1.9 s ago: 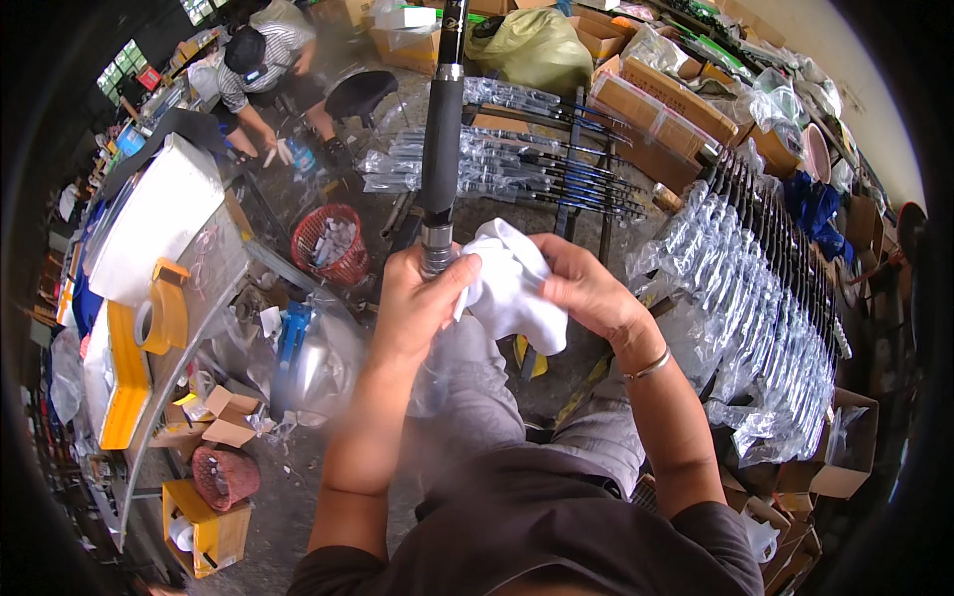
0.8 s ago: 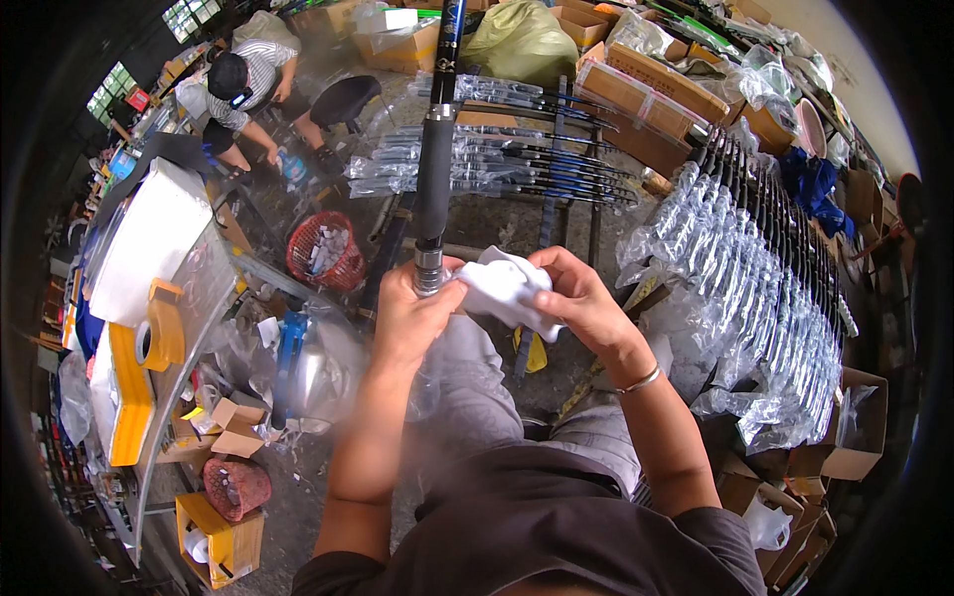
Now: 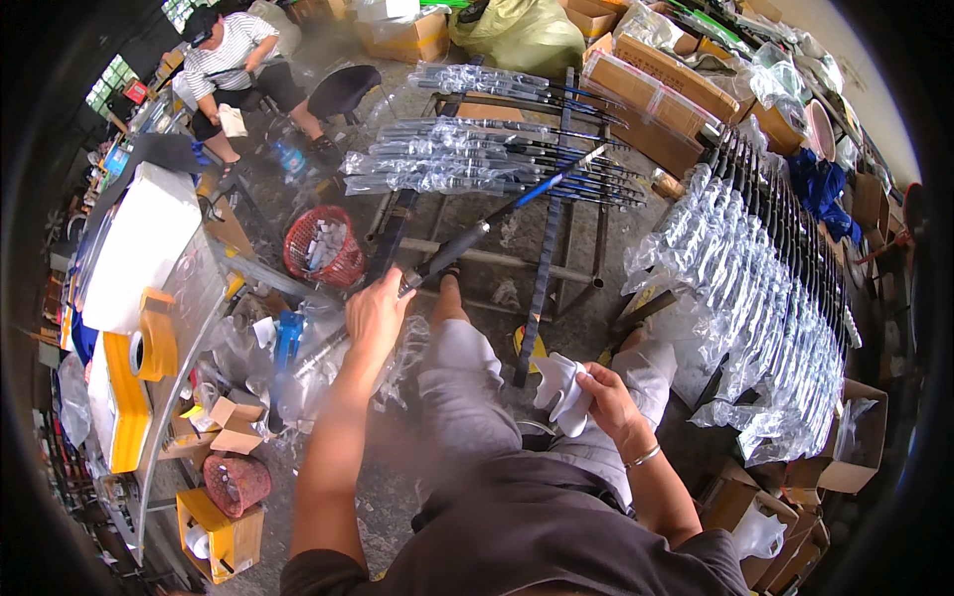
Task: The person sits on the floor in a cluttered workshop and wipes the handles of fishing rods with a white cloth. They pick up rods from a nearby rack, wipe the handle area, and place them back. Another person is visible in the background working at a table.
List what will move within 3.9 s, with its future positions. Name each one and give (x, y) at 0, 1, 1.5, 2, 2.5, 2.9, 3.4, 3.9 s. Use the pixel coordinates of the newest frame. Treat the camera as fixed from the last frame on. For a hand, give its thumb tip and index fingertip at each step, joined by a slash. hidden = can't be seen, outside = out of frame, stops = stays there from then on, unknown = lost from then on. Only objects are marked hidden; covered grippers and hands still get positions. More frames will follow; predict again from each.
white cloth: (562, 393) (574, 357) (543, 274) (575, 265) (579, 265) (560, 274) (507, 288) (524, 306)
black and blue fishing rod: (425, 271) (472, 214) (480, 206) stops
left hand: (412, 292)/(395, 285) (453, 227)/(457, 200) (546, 293)/(537, 269) (514, 244)/(517, 244) (494, 207)/(498, 206) (468, 190)/(465, 184) (424, 260)/(509, 236) (502, 284)/(525, 257)
right hand: (578, 373)/(570, 376) (596, 346)/(589, 350) (570, 264)/(555, 256) (653, 253)/(645, 231) (676, 242)/(665, 226) (643, 303)/(640, 292) (539, 357)/(537, 333) (574, 280)/(548, 276)

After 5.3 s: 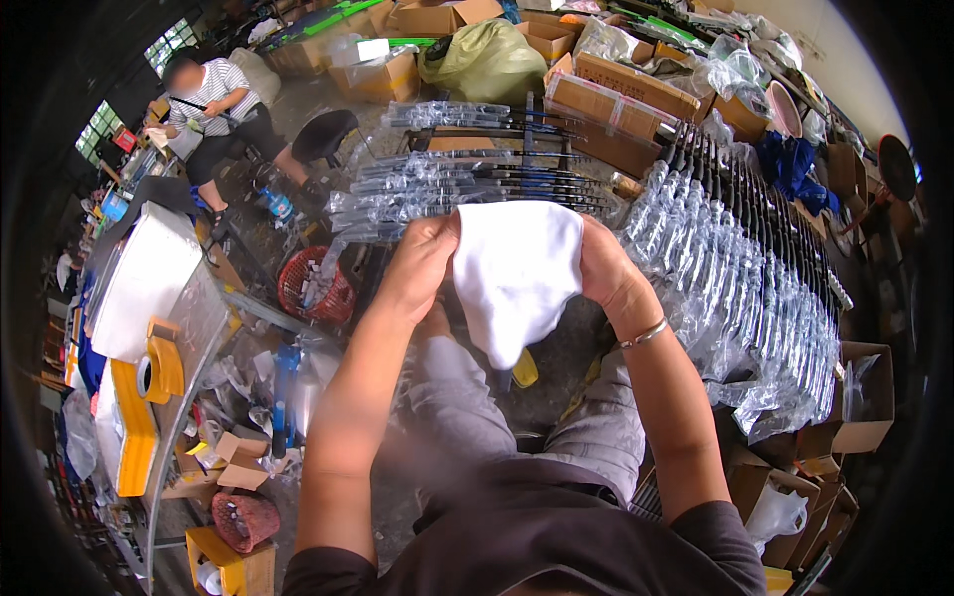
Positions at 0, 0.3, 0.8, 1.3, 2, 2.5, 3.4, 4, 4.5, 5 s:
white cloth: (514, 274) (521, 247) (526, 262) (487, 271) (512, 315) (487, 314) (527, 381) (552, 368) (539, 358) (566, 350)
left hand: (462, 213)/(483, 236) (461, 236)/(475, 226) (445, 216)/(476, 210) (456, 276)/(498, 262) (422, 277)/(496, 266) (459, 279)/(500, 266) (529, 349)/(547, 337) (534, 376)/(516, 338) (543, 368)/(542, 360) (470, 361)/(465, 339)
right hand: (554, 215)/(527, 219) (567, 210)/(542, 209) (571, 203)/(551, 209) (500, 327)/(482, 308) (602, 272)/(546, 276) (558, 303)/(546, 296) (547, 375)/(543, 374) (560, 358)/(556, 344) (578, 353)/(577, 348) (574, 351)/(569, 343)

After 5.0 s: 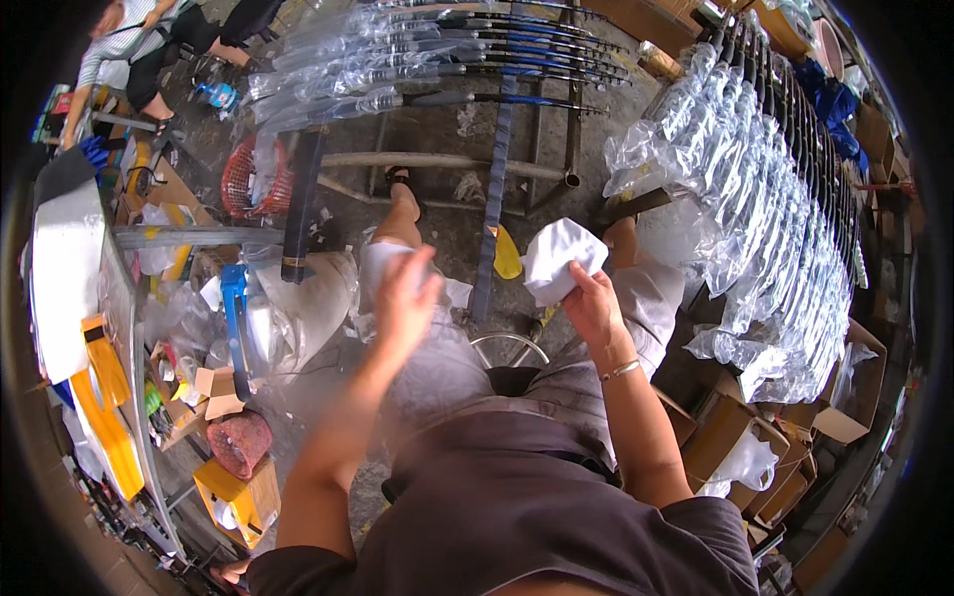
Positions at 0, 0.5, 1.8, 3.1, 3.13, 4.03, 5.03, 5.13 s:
white cloth: (562, 259) (547, 278) (502, 251) (506, 248) (505, 247) (497, 242) (500, 229) (519, 229)
left hand: (437, 280)/(429, 252) (413, 228)/(391, 201) (398, 247)/(385, 229) (402, 241)/(394, 234) (402, 241)/(395, 234) (399, 240)/(394, 236) (395, 235)/(389, 239) (393, 238)/(387, 242)
right hand: (573, 263)/(566, 250) (552, 263)/(548, 262) (500, 233)/(501, 239) (510, 248)/(507, 241) (512, 247)/(508, 241) (496, 224)/(497, 224) (505, 217)/(499, 214) (512, 223)/(512, 218)

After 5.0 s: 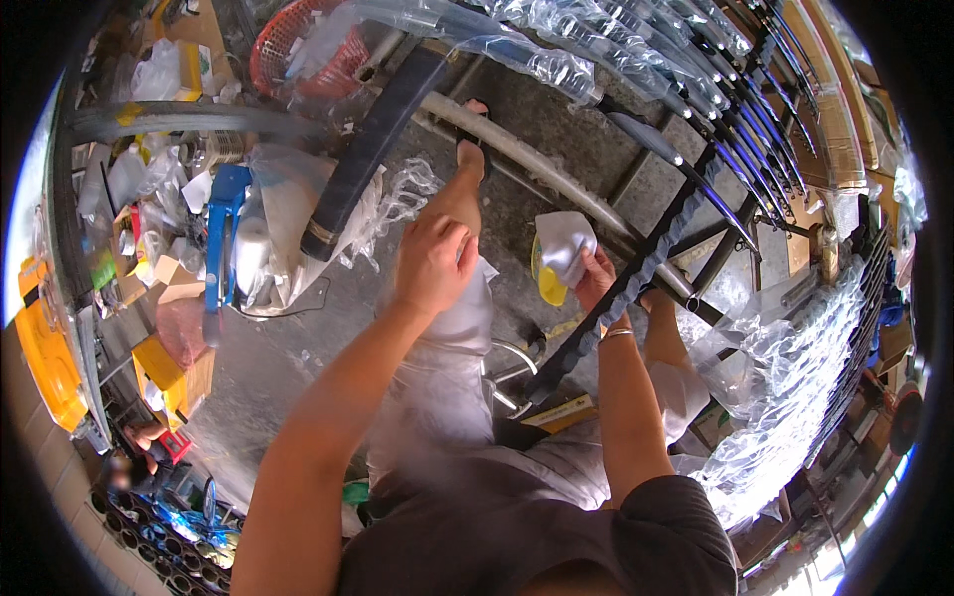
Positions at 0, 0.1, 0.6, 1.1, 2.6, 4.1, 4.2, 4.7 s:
white cloth: (565, 244) (579, 250) (567, 242) (566, 240) (662, 247) stops
right hand: (585, 250)/(577, 238) (584, 253)/(584, 242) (582, 261)/(584, 245) (565, 262)/(572, 243) (676, 276)/(703, 244) (755, 16)/(751, 5) (749, 31)/(746, 19) (789, 38)/(798, 31)

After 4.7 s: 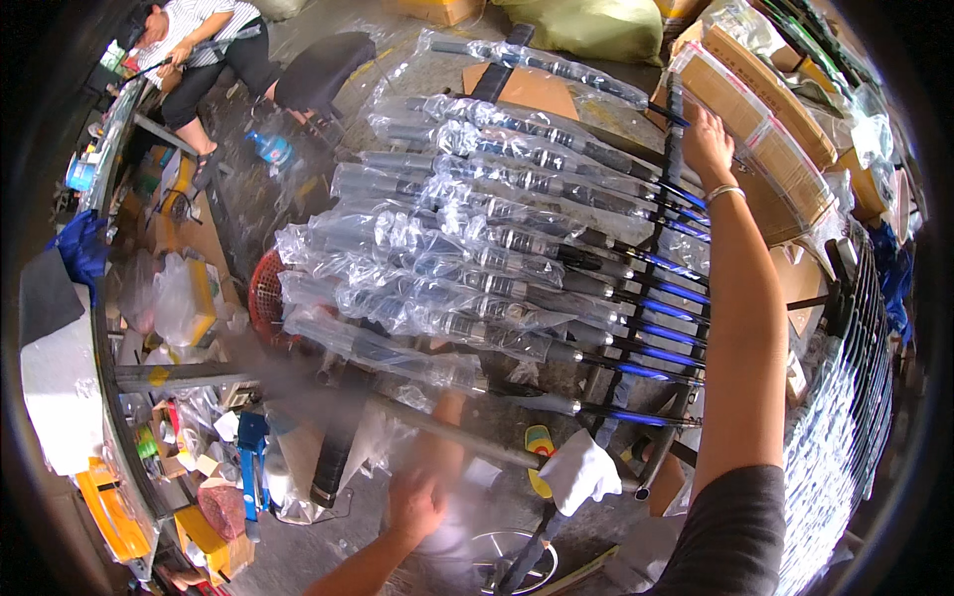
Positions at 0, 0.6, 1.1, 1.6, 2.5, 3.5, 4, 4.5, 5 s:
white cloth: (580, 471) (580, 471) (580, 471) (580, 471) (580, 471) (580, 471) (580, 471) (580, 471) (573, 432)
black and blue fishing rod: (611, 85) (598, 86) (593, 288) hidden outside outside outside outside outside
left hand: (439, 487)/(440, 478) (441, 484)/(439, 479) (462, 478)/(454, 464) outside outside outside outside/(418, 594) outside outside
right hand: (690, 125)/(696, 105) (692, 129)/(688, 117) (796, 327)/(800, 297) unknown

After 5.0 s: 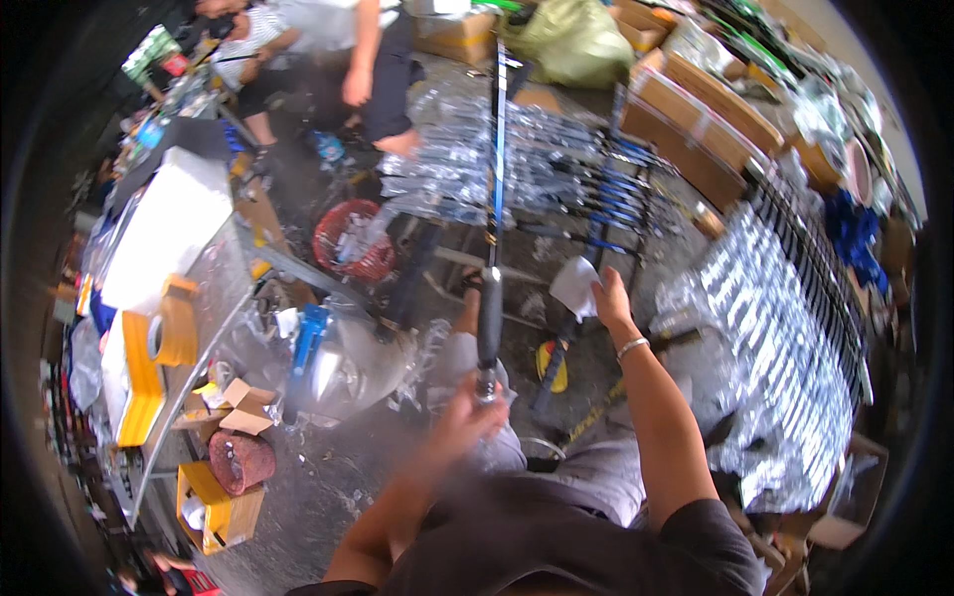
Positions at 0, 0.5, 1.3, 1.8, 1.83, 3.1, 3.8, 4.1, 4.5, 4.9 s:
white cloth: (575, 286) (582, 289) (581, 422) (569, 438) (568, 438) (585, 409) (579, 430) (576, 427) (572, 422) (569, 417)
black and blue fishing rod: (487, 358) (493, 367) (557, 389) (562, 384) (563, 382) (608, 425) (647, 436) (641, 425) (629, 403) (567, 358)
left hand: (502, 406)/(497, 390) (494, 422)/(501, 419) (549, 434)/(544, 441) (550, 437)/(548, 443) (549, 437)/(547, 444) (574, 470)/(586, 454) (618, 478)/(613, 473) (615, 469)/(607, 466) (607, 455)/(607, 442) (567, 410)/(567, 413)
right hand: (593, 281)/(606, 266) (583, 287)/(590, 285) (588, 412)/(583, 403) (582, 421)/(570, 417) (581, 421)/(570, 416) (587, 392)/(582, 385) (578, 399)/(573, 389) (575, 403)/(571, 390) (567, 400)/(557, 387) (560, 410)/(555, 403)

